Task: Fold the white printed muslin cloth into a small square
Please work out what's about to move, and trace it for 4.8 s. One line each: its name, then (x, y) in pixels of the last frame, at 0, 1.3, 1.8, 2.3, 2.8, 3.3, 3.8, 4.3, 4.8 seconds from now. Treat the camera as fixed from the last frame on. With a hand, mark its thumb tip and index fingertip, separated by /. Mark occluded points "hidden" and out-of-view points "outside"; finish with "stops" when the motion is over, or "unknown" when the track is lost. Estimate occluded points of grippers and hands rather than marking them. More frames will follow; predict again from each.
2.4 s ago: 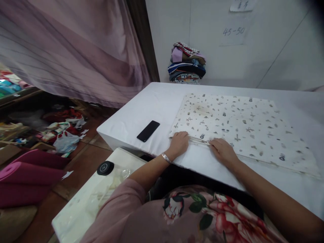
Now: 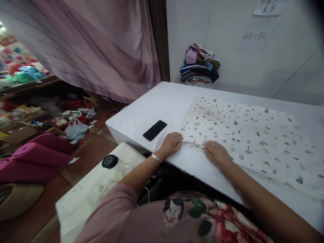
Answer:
white printed muslin cloth: (248, 135) (245, 134) (229, 126) (227, 126) (230, 130) (231, 129) (239, 134) stops
left hand: (179, 143)/(183, 139) (174, 137)/(178, 137) (189, 138)/(188, 139) (189, 138)/(188, 139) (189, 139)/(188, 140) (187, 137)/(186, 139) (180, 134)/(180, 131) (179, 133)/(177, 130) (177, 132)/(176, 129)
right hand: (205, 148)/(203, 147) (201, 148)/(199, 148) (222, 151)/(217, 148) outside (322, 189)/outside outside (318, 194)/(319, 180) (246, 143)/(245, 133) (224, 126)/(229, 121)

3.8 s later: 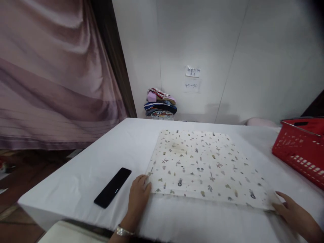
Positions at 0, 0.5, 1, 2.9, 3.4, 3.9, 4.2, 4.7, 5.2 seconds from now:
right hand: (269, 203)/(263, 187) (209, 174)/(206, 163) (191, 157)/(193, 150) (187, 136)/(190, 134) (187, 135)/(189, 132) (180, 146)/(182, 142) (156, 183)/(151, 176) (145, 200)/(141, 178) (152, 186)/(148, 171)

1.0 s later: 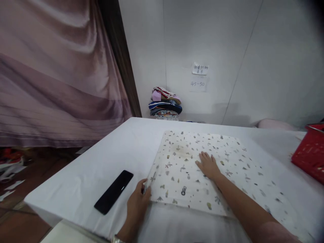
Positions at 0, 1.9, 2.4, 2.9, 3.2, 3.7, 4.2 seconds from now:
white printed muslin cloth: (209, 169) hidden hidden hidden (205, 169) (205, 176) (211, 175)
right hand: (196, 161)/(199, 154) (193, 138)/(196, 135) (192, 136)/(195, 134) (185, 149)/(187, 144) (158, 190)/(154, 181) (146, 208)/(143, 183) (154, 193)/(151, 175)

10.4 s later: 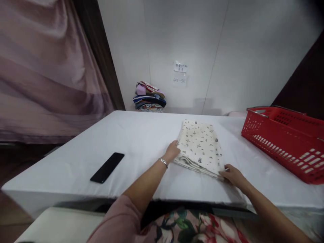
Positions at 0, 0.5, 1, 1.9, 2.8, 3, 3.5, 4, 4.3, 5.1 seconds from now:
white printed muslin cloth: (200, 146) (199, 148) (198, 147) (197, 147) (197, 147) (198, 147) (197, 145) (195, 147) (196, 146) (186, 147)
left hand: (180, 152)/(179, 142) (176, 164)/(175, 153) (175, 166)/(176, 157) (177, 163)/(177, 158) (174, 163)/(178, 158) (176, 163)/(178, 158) (172, 162)/(175, 160) (169, 161)/(172, 161) (168, 160)/(171, 160) (152, 148)/(152, 150)
right hand: (222, 170)/(223, 169) (218, 179)/(217, 168) (218, 182)/(215, 174) (218, 183)/(214, 172) (220, 184)/(215, 173) (220, 184)/(215, 173) (219, 183)/(213, 173) (218, 181)/(211, 171) (217, 180)/(210, 171) (195, 183)/(187, 177)

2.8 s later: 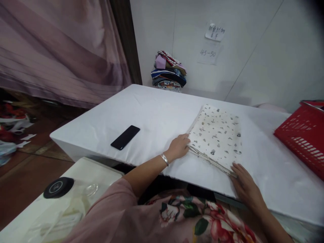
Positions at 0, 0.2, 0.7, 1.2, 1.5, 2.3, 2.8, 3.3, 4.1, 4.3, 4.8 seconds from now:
white printed muslin cloth: (216, 136) (217, 137) (218, 134) (217, 136) (218, 135) (208, 134) (198, 132) (191, 133) (194, 133) (197, 132) (198, 136)
left hand: (187, 147)/(192, 143) (189, 148)/(192, 144) (186, 146)/(188, 145) (182, 144)/(184, 145) (181, 143)/(184, 143) (166, 128)/(166, 130) (159, 122)/(160, 123) (158, 121)/(159, 120) (163, 119)/(160, 120) (166, 115)/(164, 115) (171, 113)/(169, 113)
right hand: (233, 179)/(230, 167) (233, 178)/(230, 167) (231, 177)/(227, 167) (231, 175)/(226, 165) (231, 174)/(225, 164) (207, 172)/(200, 165) (186, 165)/(181, 163) (195, 155)/(191, 149) (231, 132)/(233, 133) (238, 143)/(240, 146) (235, 133)/(236, 133)

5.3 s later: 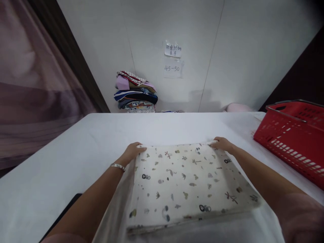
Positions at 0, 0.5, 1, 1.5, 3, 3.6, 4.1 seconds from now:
white printed muslin cloth: (185, 181) (183, 165) (183, 165) (183, 165) (194, 176) (196, 178) (195, 178)
left hand: (146, 147)/(145, 147) (159, 139)/(158, 133) (172, 148)/(168, 139) (163, 157)/(160, 147) (152, 195)/(156, 186) (141, 200)/(150, 186) (133, 201)/(136, 186)
right hand: (212, 144)/(212, 143) (202, 138)/(200, 132) (184, 148)/(184, 139) (190, 153)/(190, 144) (183, 191)/(180, 185) (177, 192)/(171, 185) (152, 191)/(148, 188)

